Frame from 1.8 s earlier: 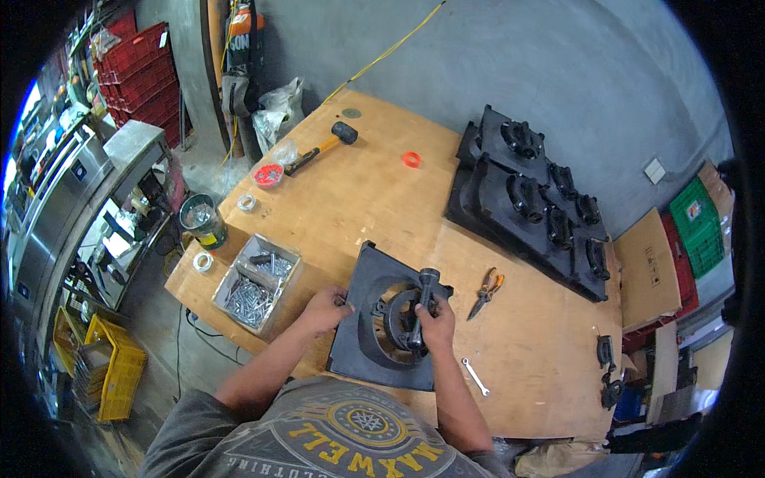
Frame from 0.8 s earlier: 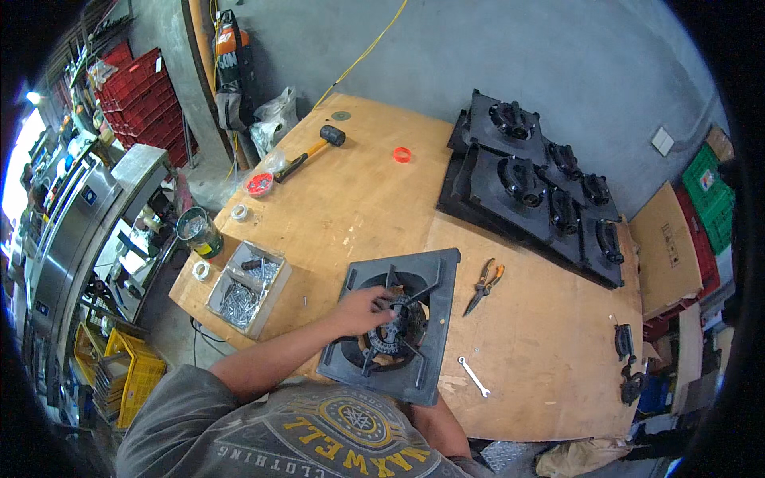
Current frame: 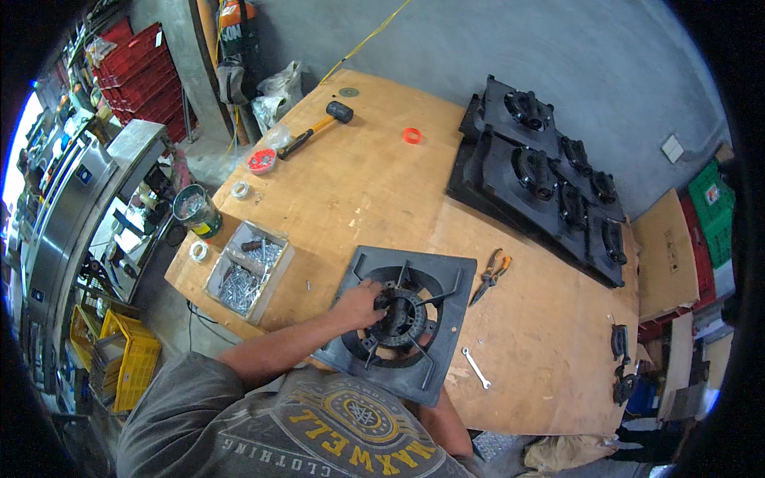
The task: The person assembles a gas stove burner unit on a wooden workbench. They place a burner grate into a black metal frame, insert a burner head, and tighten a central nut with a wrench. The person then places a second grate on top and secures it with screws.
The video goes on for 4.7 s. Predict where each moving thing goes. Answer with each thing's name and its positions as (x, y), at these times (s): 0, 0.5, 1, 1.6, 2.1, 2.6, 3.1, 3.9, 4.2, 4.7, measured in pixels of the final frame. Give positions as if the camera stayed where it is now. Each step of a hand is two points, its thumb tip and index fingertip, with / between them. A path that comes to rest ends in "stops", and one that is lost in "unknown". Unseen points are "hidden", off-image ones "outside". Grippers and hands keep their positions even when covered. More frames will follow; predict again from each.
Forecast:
black square stove frame: (398, 323) (399, 320) (397, 319) (411, 318) (416, 322) stops
round cast-iron burner head: (399, 319) (400, 321) (397, 320) (409, 324) (415, 327) stops
left hand: (381, 314)/(381, 290) (382, 314)/(384, 293) (384, 319)/(388, 298) (400, 329)/(405, 307) (376, 300)/(380, 293) (361, 306)/(372, 308) (357, 313)/(370, 313) (334, 292)/(336, 292) (311, 283)/(302, 276) (397, 341)/(394, 315)
right hand: (412, 314)/(400, 307) (459, 329)/(446, 328) (452, 338)/(449, 332) (465, 345)/(461, 337) (461, 348)/(456, 339) (457, 339)/(452, 327) (452, 336)/(446, 327) (468, 339)/(476, 330) (482, 339)/(486, 329) (422, 343)/(419, 335)

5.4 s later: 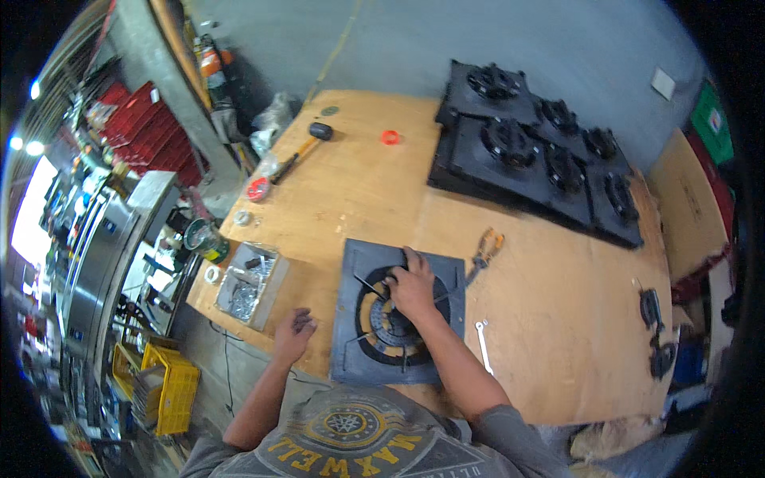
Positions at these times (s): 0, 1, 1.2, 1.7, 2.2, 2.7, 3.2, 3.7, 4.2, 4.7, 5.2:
black square stove frame: (397, 313) (397, 313) (397, 313) (397, 313) (404, 310) (423, 315) stops
round cast-iron burner head: (392, 318) (392, 318) (392, 318) (392, 318) (401, 316) (418, 320) stops
left hand: (315, 323)/(308, 312) (312, 323)/(312, 321) (320, 306)/(320, 302) (384, 327)/(392, 327) (356, 279)/(364, 280) (400, 290)/(409, 290) (400, 291)/(409, 293) (413, 288)/(423, 288) (404, 288)/(415, 286) (401, 287)/(412, 283) (394, 287)/(404, 284)
right hand: (391, 282)/(393, 274) (482, 325)/(489, 321) (485, 321)/(492, 318) (393, 338)/(393, 326) (425, 311)/(429, 306) (409, 290)/(412, 280) (413, 294)/(411, 282) (412, 305)/(407, 285) (410, 305)/(407, 284) (407, 310)/(405, 284) (404, 312)/(402, 285)

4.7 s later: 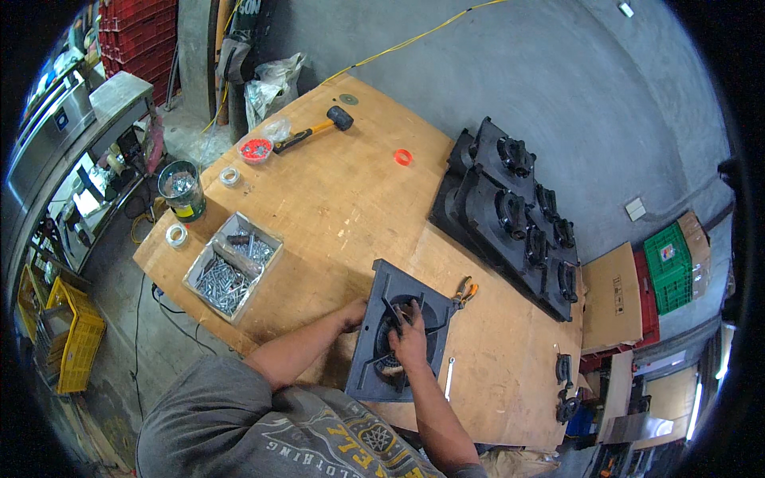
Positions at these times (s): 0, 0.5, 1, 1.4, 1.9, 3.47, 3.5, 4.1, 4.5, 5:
black square stove frame: (400, 333) (401, 336) (398, 335) (397, 337) (392, 338) (387, 344) stops
round cast-iron burner head: (394, 337) (394, 339) (391, 339) (390, 339) (385, 341) (380, 347) stops
left hand: (384, 307)/(391, 305) (379, 307)/(385, 305) (378, 305)/(384, 306) (384, 307)/(393, 308) (379, 307)/(389, 307) (357, 302)/(367, 299) (357, 302)/(367, 299) (374, 311)/(381, 309) (383, 320)/(396, 324) (379, 316)/(392, 320)
right hand: (392, 333)/(397, 308) (390, 334)/(394, 308) (386, 336)/(392, 307) (384, 333)/(392, 306) (382, 338)/(391, 307) (378, 343)/(388, 310) (378, 343)/(388, 310) (397, 311)/(415, 309) (389, 307)/(411, 308) (389, 307)/(411, 307)

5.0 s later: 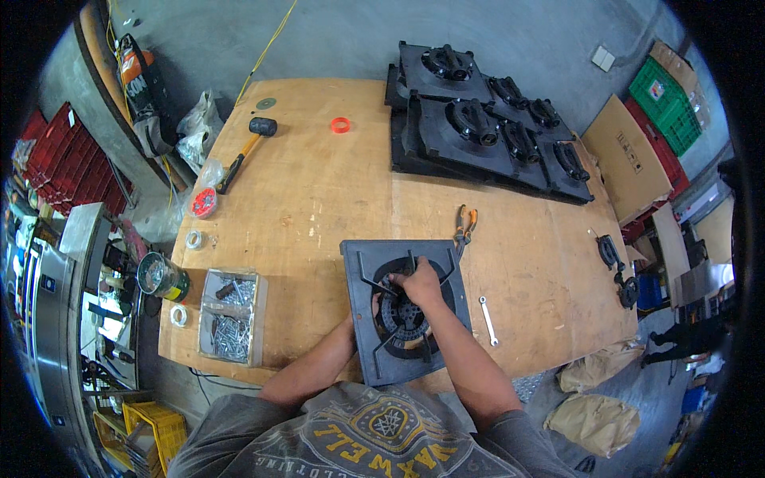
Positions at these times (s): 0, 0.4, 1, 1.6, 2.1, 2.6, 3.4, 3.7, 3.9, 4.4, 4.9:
black square stove frame: (405, 311) (406, 312) (411, 310) (408, 309) (410, 312) (439, 316) (388, 315) (383, 319) (377, 324) (381, 318) (371, 329)
round cast-iron burner head: (403, 315) (404, 315) (402, 315) (401, 314) (403, 315) (392, 305) (415, 306) (416, 305) (416, 305) (416, 306) (410, 308)
right hand: (392, 278)/(415, 266) (391, 278)/(417, 265) (391, 278)/(418, 265) (391, 278)/(417, 265) (390, 278)/(417, 266) (377, 275)/(399, 272) (450, 302)/(454, 295) (441, 292)/(443, 287) (428, 303)/(428, 295) (435, 315)/(436, 309) (422, 312)/(423, 304)

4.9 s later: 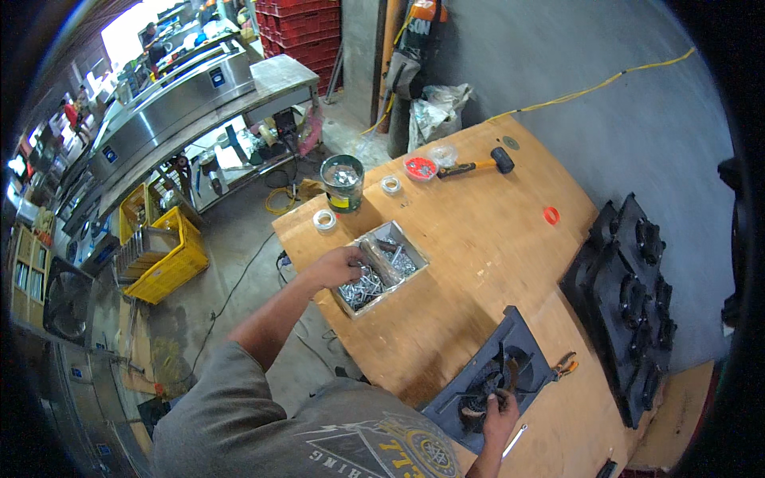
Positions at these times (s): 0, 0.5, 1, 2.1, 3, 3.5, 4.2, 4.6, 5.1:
black square stove frame: (493, 382) (506, 455) (506, 455) (517, 410) (500, 420) (490, 400) (491, 400) (490, 388) (489, 379)
round cast-iron burner head: (486, 387) hidden hidden (482, 381) (489, 386) (491, 373) (492, 378) (491, 372) (490, 370)
thin white string: hidden (400, 288) (401, 280) (398, 334) stops
left hand: (362, 275)/(364, 265) (381, 280)/(381, 271) (396, 277)/(393, 269) (445, 391)/(446, 399) (450, 398)/(453, 395) (455, 389)/(465, 387) (454, 394)/(465, 389) (454, 390)/(463, 387) (451, 364)/(459, 349)
right hand: (492, 398)/(497, 393) (406, 300)/(411, 293) (410, 287)/(412, 282) (474, 401)/(480, 395) (464, 406)/(473, 398) (468, 397)/(474, 393) (465, 401)/(472, 397) (466, 396)/(472, 393) (467, 398)/(475, 389)

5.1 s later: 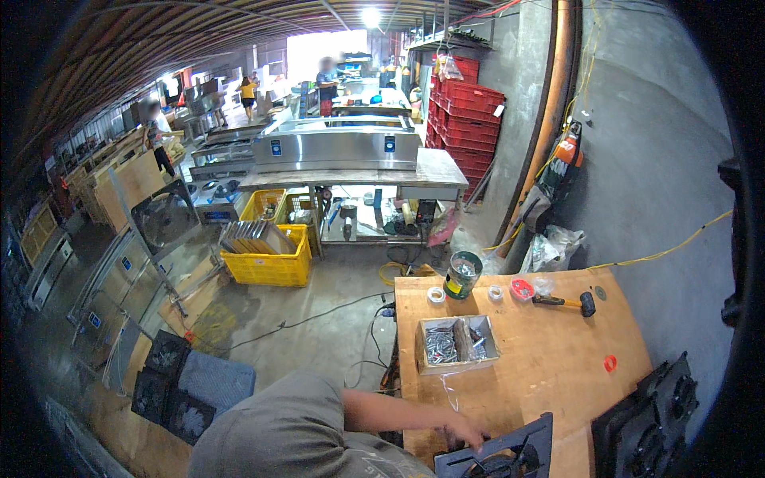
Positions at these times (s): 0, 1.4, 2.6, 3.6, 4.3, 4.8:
black square stove frame: (504, 460) (505, 464) (505, 464) (496, 475) (495, 476) (509, 474)
round cast-iron burner head: (502, 468) (488, 474) hidden outside outside (486, 476)
left hand: (474, 448)/(486, 442) (461, 422)/(466, 418) (491, 353)/(490, 351) (488, 347)/(485, 349) (486, 348)/(483, 345) (451, 426)/(445, 421)

